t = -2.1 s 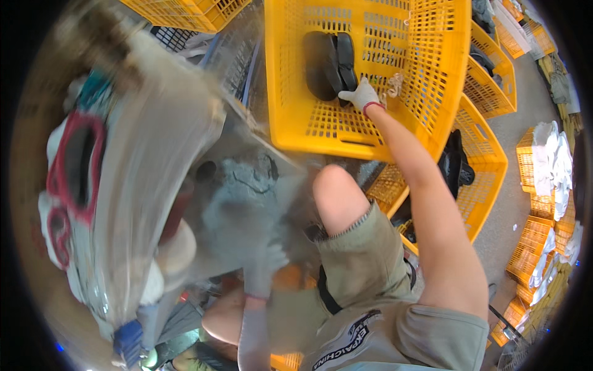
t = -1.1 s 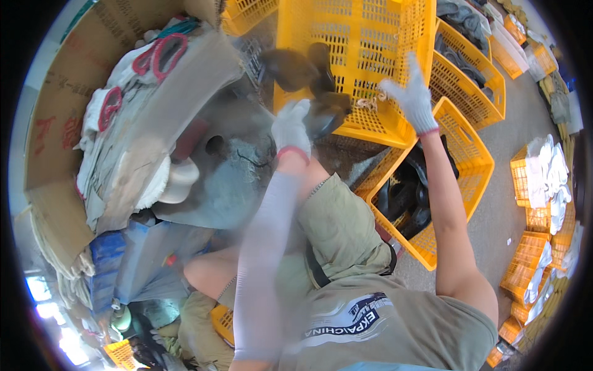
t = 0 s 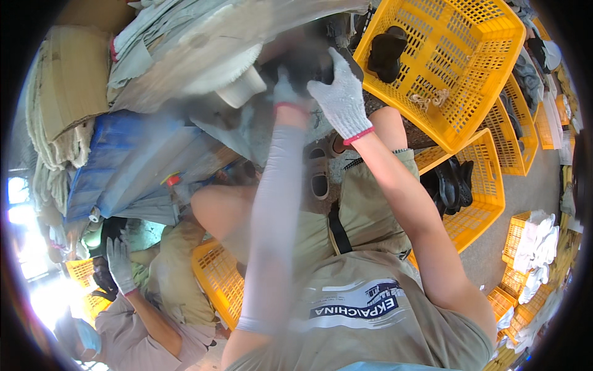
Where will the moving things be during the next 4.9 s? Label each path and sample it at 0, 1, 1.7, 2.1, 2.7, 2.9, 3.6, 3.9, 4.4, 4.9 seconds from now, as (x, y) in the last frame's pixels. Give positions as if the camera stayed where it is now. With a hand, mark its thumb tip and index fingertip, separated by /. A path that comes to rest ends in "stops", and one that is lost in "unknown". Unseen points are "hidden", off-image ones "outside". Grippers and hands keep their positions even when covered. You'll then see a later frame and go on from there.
black clog shoe: (310, 67) (310, 79) (278, 112) (288, 74) (268, 108) (295, 123) (292, 131) (291, 135) (281, 136) (271, 111)
left hand: (284, 65)/(300, 58) (282, 70)/(296, 67) (269, 110)/(264, 106) (278, 89)/(281, 93) (245, 98)/(259, 94) (267, 102)/(286, 93) (256, 91)/(270, 85) (271, 90)/(274, 85) (260, 114)/(263, 103) (249, 91)/(262, 84)
right hand: (313, 82)/(332, 50) (328, 105)/(344, 68) (292, 66)/(295, 70) (295, 96)/(305, 83) (264, 146)/(281, 129) (274, 155)/(294, 132) (256, 127)/(267, 106) (265, 134)/(265, 107) (292, 162)/(288, 128) (270, 146)/(265, 117)

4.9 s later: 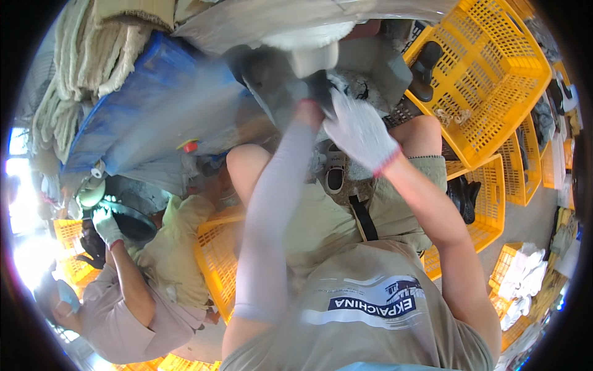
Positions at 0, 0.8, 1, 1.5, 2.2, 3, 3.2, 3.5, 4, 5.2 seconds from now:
black clog shoe: (322, 93) (332, 120) (317, 88) (326, 124) (352, 135) (328, 120) (320, 122) (328, 117) (343, 132) hidden
left hand: (299, 69)/(311, 65) (334, 92)/(324, 83) (321, 82)/(320, 78) (294, 64)/(308, 62) (302, 80)/(319, 83) (279, 82)/(307, 80) (284, 86)/(313, 80) (299, 95)/(312, 89) (318, 105)/(325, 97) (401, 133)/(409, 125)
right hand: (323, 125)/(324, 96) (353, 173)/(352, 138) (329, 105)/(333, 97) (315, 109)/(317, 87) (369, 121)/(360, 123) (343, 113)/(333, 105) (339, 123)/(333, 124) (347, 160)/(355, 127) (366, 154)/(370, 124) (431, 90)/(430, 77)

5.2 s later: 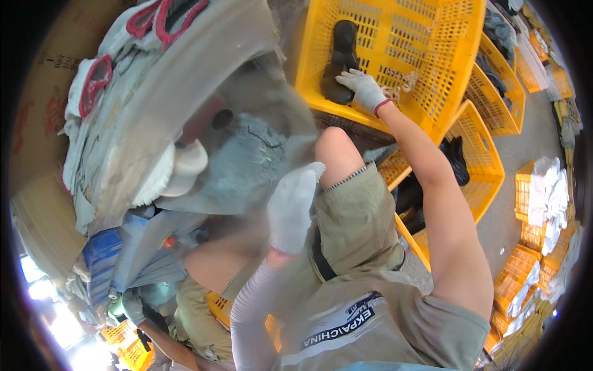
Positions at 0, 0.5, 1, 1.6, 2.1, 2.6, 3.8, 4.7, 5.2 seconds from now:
black clog shoe: (338, 80) (338, 164) (229, 177) (253, 113) (263, 160) (247, 123) (266, 162) (224, 171) (247, 209)
left hand: (303, 187)/(311, 170) (311, 154)/(324, 145) (228, 181)/(228, 170) (225, 119)/(237, 110) (236, 137)/(240, 131) (222, 128)/(229, 122) (246, 156)/(256, 145) (215, 155)/(216, 140) (223, 172)/(236, 151)
right hand: (352, 83)/(344, 70) (343, 122)/(340, 89) (238, 184)/(231, 157) (245, 140)/(265, 94) (223, 154)/(237, 115) (259, 141)/(256, 106) (292, 184)/(285, 148) (218, 214)/(222, 194) (258, 243)/(246, 223)

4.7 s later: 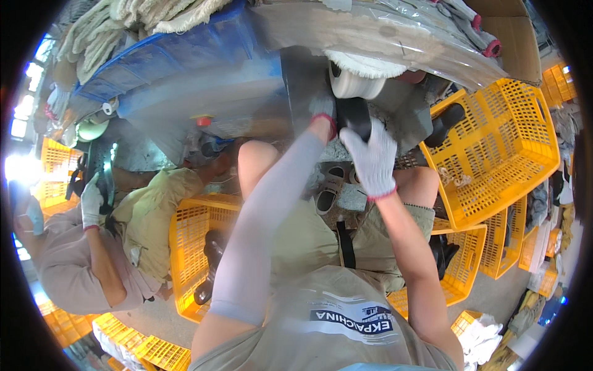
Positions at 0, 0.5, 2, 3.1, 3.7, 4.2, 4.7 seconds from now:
black clog shoe: (352, 116) (366, 157) (354, 146) (348, 140) (368, 140) (362, 123) (356, 118)
left hand: (338, 99)/(344, 91) (347, 115)/(370, 113) (332, 84)/(343, 88) (331, 113)/(345, 109) (340, 117)/(354, 115) (347, 107)/(357, 104) (347, 91)/(349, 89)
right hand: (345, 138)/(359, 129) (354, 188)/(368, 165) (337, 141)/(351, 114) (334, 151)/(358, 136) (353, 161)/(369, 138) (356, 140)/(368, 121) (357, 150)/(365, 134)

